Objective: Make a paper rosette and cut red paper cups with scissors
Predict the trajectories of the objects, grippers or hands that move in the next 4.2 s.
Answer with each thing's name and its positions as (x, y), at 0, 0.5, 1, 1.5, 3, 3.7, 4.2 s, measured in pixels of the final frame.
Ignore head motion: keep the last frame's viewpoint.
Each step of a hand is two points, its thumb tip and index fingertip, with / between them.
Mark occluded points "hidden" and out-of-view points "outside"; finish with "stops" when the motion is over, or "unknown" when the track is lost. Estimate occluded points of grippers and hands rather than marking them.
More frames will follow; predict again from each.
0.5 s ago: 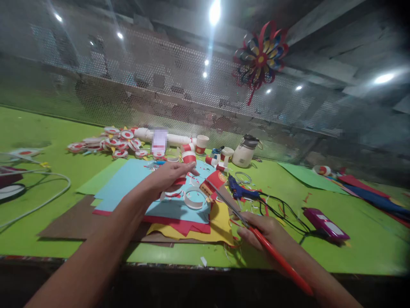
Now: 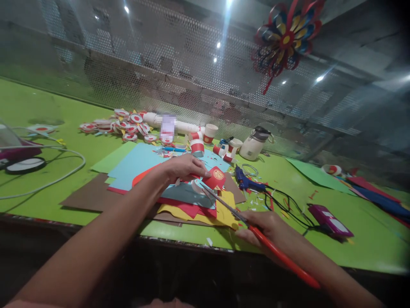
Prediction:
red-handled scissors: (251, 228) (262, 217) (262, 216) (259, 216) (255, 210) (230, 189) (231, 199)
red paper cup piece with gold emblem: (215, 179) (207, 163) (219, 168) (218, 170) (213, 164) (210, 162) (219, 166)
left hand: (213, 175)/(205, 179) (207, 163)/(200, 164) (216, 172)/(212, 172) (215, 173)/(212, 174) (211, 163)/(205, 166) (209, 156)/(202, 165) (219, 163)/(214, 168)
right hand: (236, 230)/(240, 232) (251, 222)/(244, 216) (250, 216)/(246, 221) (248, 217)/(243, 224) (243, 218)/(238, 201) (231, 193)/(232, 186) (225, 154)/(220, 167)

